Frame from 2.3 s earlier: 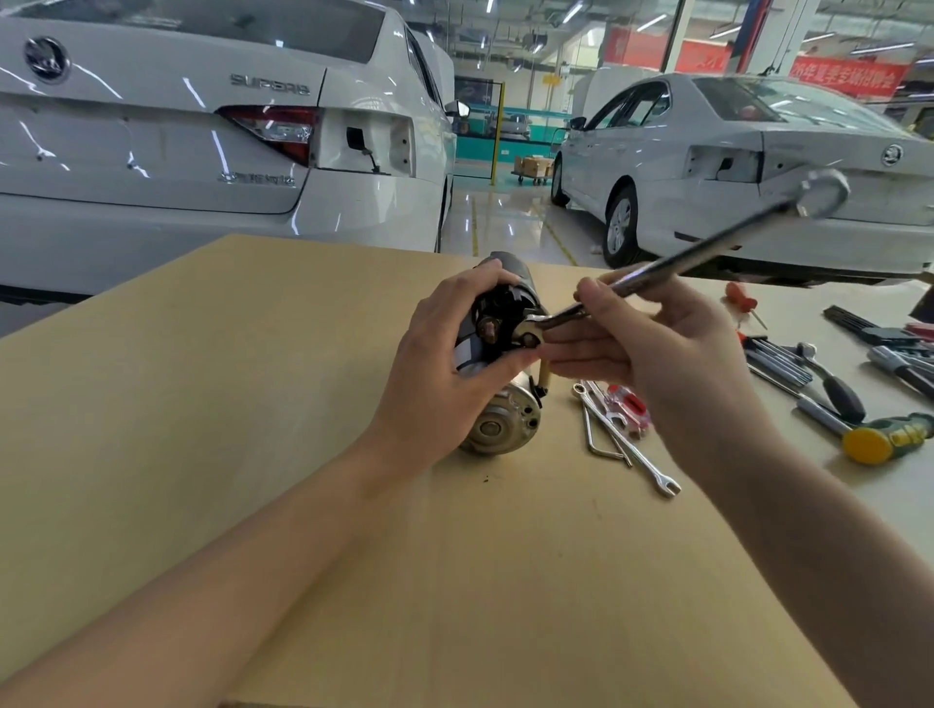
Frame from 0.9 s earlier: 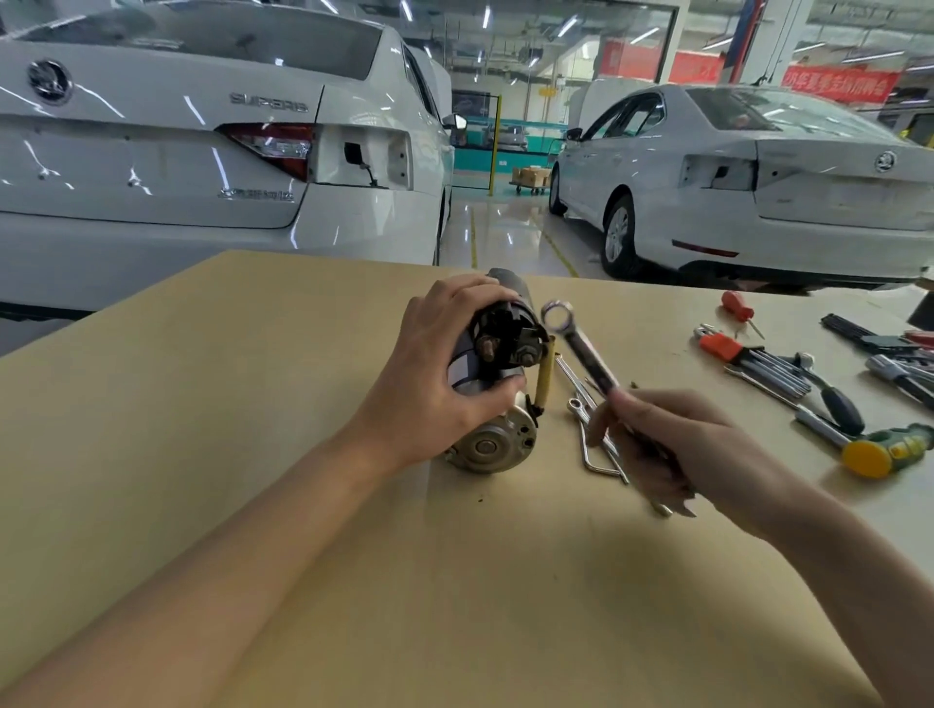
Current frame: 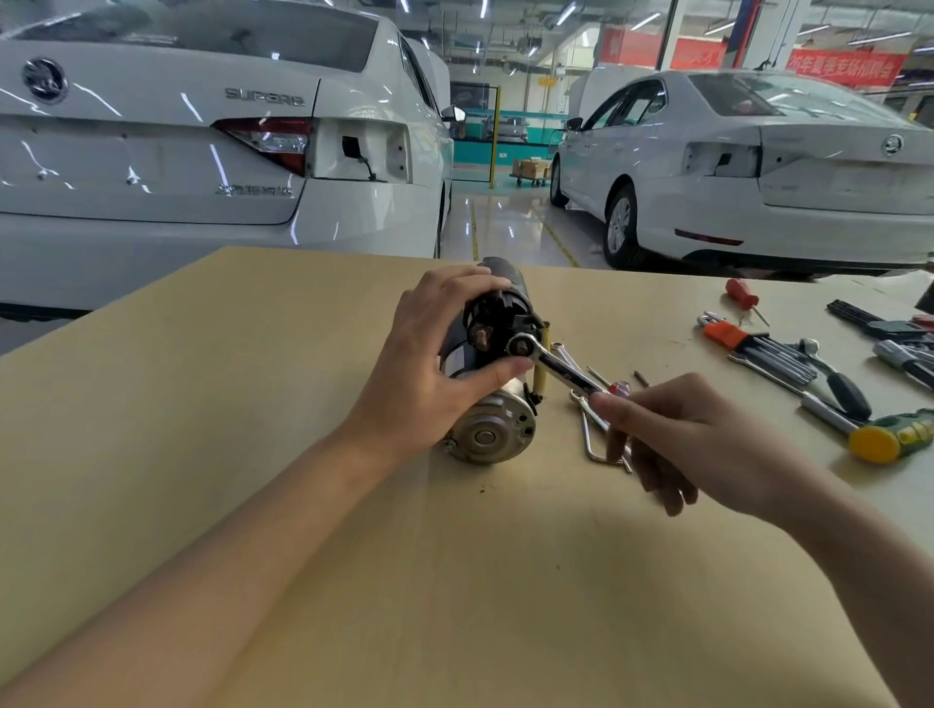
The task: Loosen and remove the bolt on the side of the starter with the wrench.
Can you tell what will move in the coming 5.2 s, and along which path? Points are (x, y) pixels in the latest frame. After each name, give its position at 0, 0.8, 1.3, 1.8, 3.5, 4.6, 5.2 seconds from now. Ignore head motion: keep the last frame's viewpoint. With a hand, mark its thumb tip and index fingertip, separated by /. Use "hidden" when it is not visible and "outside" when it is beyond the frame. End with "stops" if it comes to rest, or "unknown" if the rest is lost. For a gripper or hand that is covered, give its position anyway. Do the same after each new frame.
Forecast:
large silver combination wrench: (598, 397) (650, 257) (457, 207) (630, 265) (668, 298) (606, 282) (610, 341)
small metal terminal nut: (522, 346) (518, 344) (513, 345) (506, 339) (524, 340) (501, 333) (502, 340)
left hand: (528, 359)/(509, 287) (537, 355)/(502, 289) (528, 352)/(489, 291) (512, 376)/(486, 285) (512, 349)/(504, 282) (511, 377)/(486, 268) (519, 356)/(495, 273)
right hand: (594, 393)/(611, 465) (661, 259)/(649, 223) (438, 187)/(434, 200) (614, 255)/(592, 276) (668, 272)/(663, 279) (595, 272)/(589, 293) (634, 321)/(620, 324)

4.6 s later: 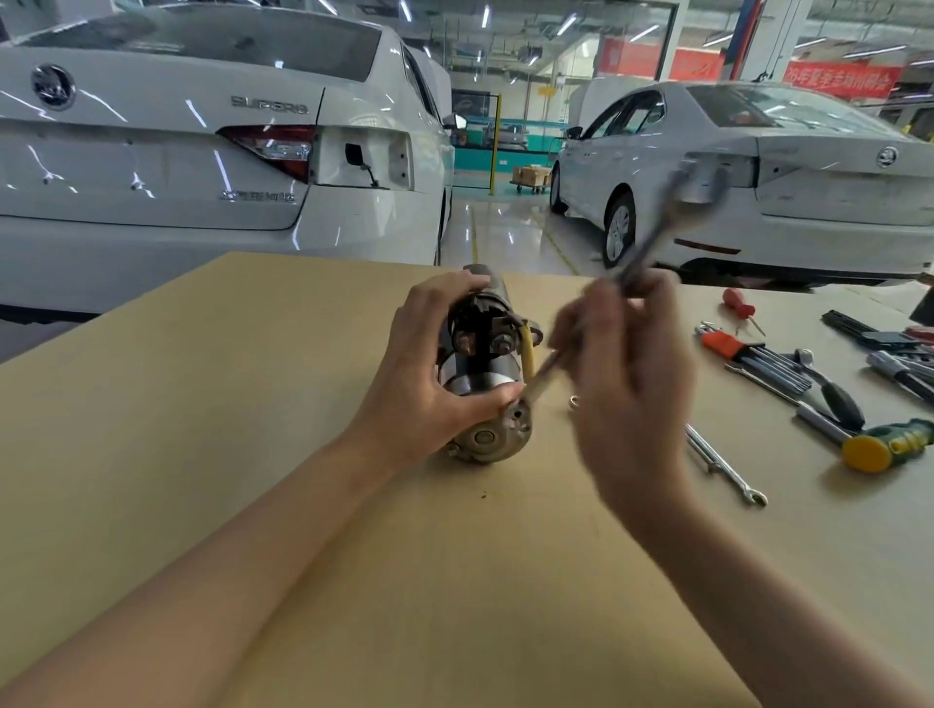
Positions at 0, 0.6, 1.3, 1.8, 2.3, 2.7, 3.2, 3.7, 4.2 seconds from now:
large silver combination wrench: (606, 296) (610, 351) (637, 287) (378, 296) (643, 320) (624, 337) (412, 256) (613, 316) (614, 350)
starter motor: (486, 375) (488, 375) (484, 374) (486, 400) (486, 374) (485, 374) (477, 379) (483, 373) (486, 376)
left hand: (513, 385)/(490, 280) (521, 366)/(498, 285) (503, 355)/(490, 284) (488, 368)/(462, 318) (537, 409)/(498, 283) (532, 413)/(496, 282) (517, 377)/(475, 278) (531, 401)/(496, 283) (526, 398)/(493, 284)
right hand: (596, 286)/(590, 306) (632, 332)/(620, 334) (634, 265)/(624, 288) (353, 286)/(361, 281) (666, 287)/(647, 310) (645, 315)/(630, 326) (399, 260)/(401, 264) (613, 283)/(600, 304) (627, 334)/(623, 345)

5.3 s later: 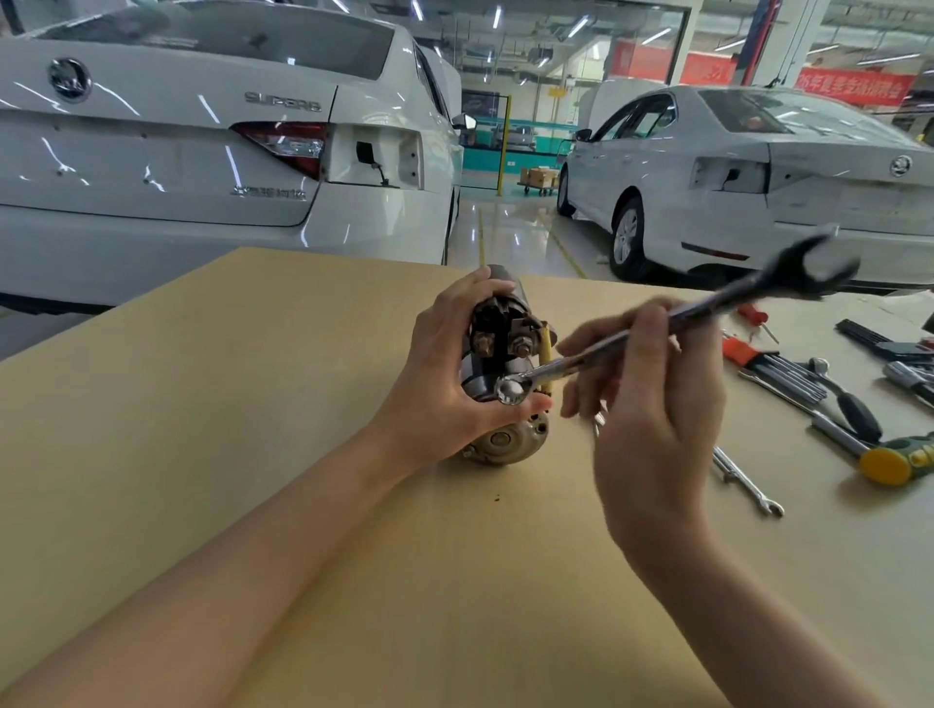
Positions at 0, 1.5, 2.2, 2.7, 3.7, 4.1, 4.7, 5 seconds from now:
large silver combination wrench: (664, 326) (650, 326) (665, 276) (474, 328) (653, 341) (624, 243) (667, 298) (653, 345)
left hand: (553, 406)/(518, 286) (548, 407)/(528, 284) (558, 406)/(527, 287) (555, 396)/(549, 319) (555, 406)/(524, 286) (551, 402)/(521, 286) (554, 402)/(535, 287) (549, 404)/(528, 292)
right hand: (649, 306)/(625, 328) (643, 304)/(620, 328) (650, 258)/(630, 272) (493, 343)/(470, 350) (666, 318)/(640, 320) (600, 240)/(591, 255) (665, 289)/(634, 313) (667, 326)/(642, 329)

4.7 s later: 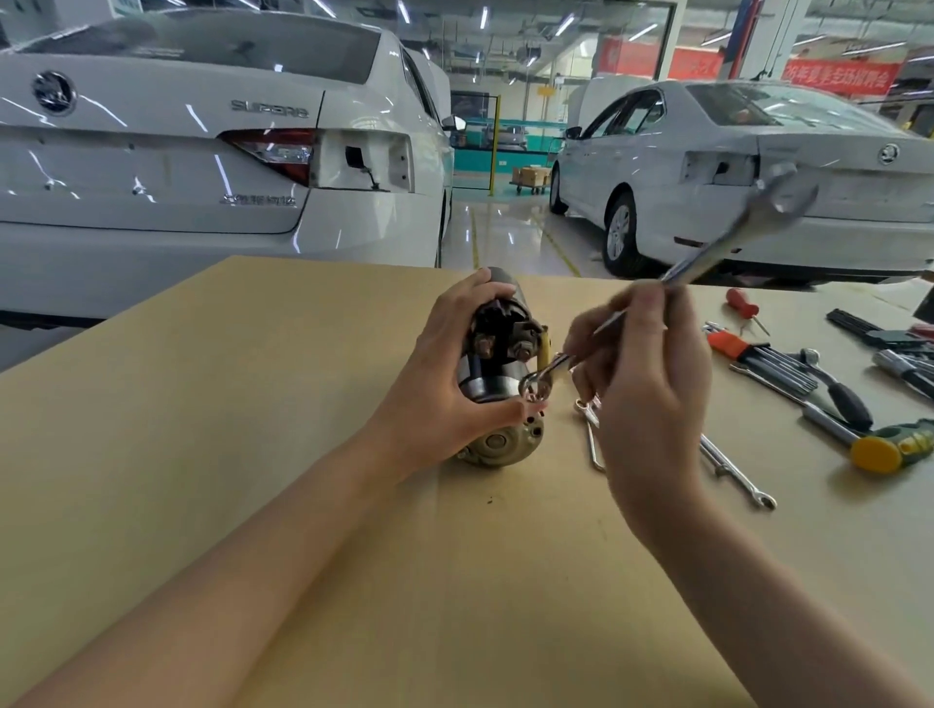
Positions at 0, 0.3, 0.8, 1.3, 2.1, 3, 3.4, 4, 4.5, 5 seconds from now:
large silver combination wrench: (649, 295) (640, 342) (633, 264) (569, 281) (632, 261) (641, 334) (657, 295) (395, 336) (641, 299) (574, 237)
left hand: (543, 402)/(520, 288) (538, 404)/(514, 292) (538, 404)/(507, 293) (527, 398)/(506, 295) (540, 401)/(511, 290) (537, 404)/(506, 294) (539, 403)/(508, 291) (506, 376)/(494, 333) (536, 367)/(513, 288) (522, 354)/(503, 287)
right hand: (647, 285)/(617, 311) (654, 322)/(629, 326) (613, 252)/(593, 268) (532, 294)/(504, 308) (609, 258)/(588, 274) (647, 315)/(620, 319) (641, 288)/(607, 303) (426, 337)/(410, 341) (641, 279)/(611, 287) (550, 255)/(525, 271)

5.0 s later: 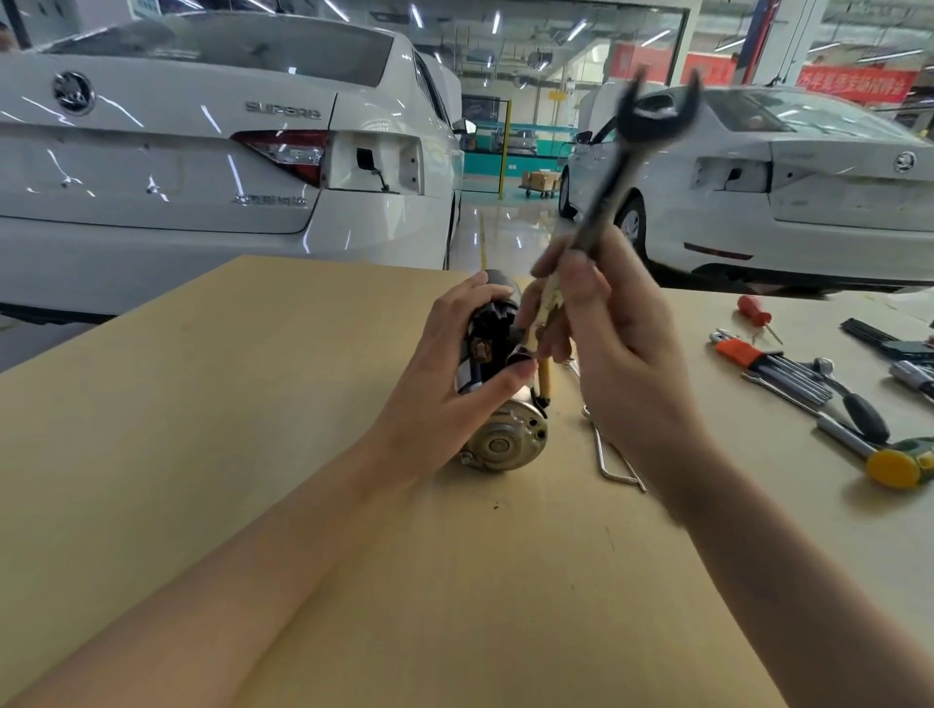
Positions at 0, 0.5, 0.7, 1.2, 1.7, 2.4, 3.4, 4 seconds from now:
large silver combination wrench: (587, 241) (536, 267) (650, 303) (670, 295) (387, 390) (646, 343) (684, 321) (664, 328)
left hand: (531, 358)/(512, 290) (534, 369)/(515, 298) (541, 376)/(518, 292) (528, 362)/(519, 295) (489, 401)/(486, 369) (527, 363)/(517, 293) (548, 386)/(520, 296) (528, 364)/(518, 293)
right hand: (562, 258)/(536, 275) (541, 283)/(503, 295) (648, 292)/(613, 302) (651, 297)/(605, 308) (400, 371)/(409, 360) (644, 323)/(620, 327) (672, 310)/(636, 325) (646, 314)/(605, 322)

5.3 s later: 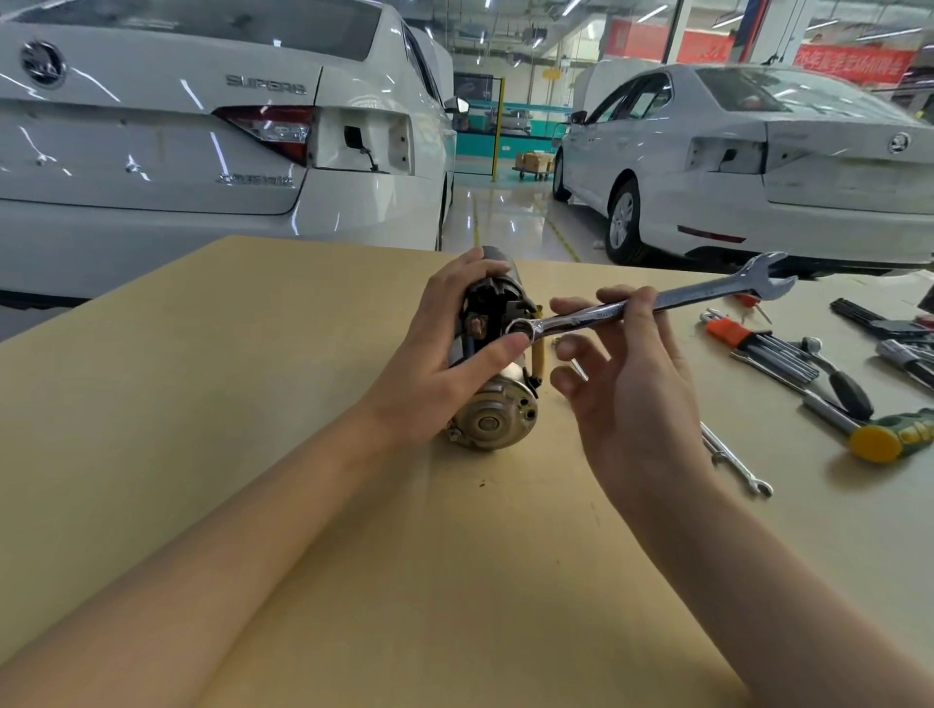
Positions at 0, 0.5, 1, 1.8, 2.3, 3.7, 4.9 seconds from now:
large silver combination wrench: (645, 304) (656, 288) (406, 332) (636, 331) (495, 214) (586, 217) (649, 320)
left hand: (519, 340)/(512, 271) (516, 339)/(512, 268) (516, 362)/(522, 302) (530, 350)/(506, 270) (519, 344)/(511, 273) (521, 342)/(507, 270) (527, 350)/(509, 270)
right hand: (635, 285)/(596, 298) (624, 270)/(583, 294) (439, 329)/(441, 346) (625, 288)/(592, 319) (457, 241)/(472, 286) (522, 242)/(516, 284) (602, 291)/(579, 316)

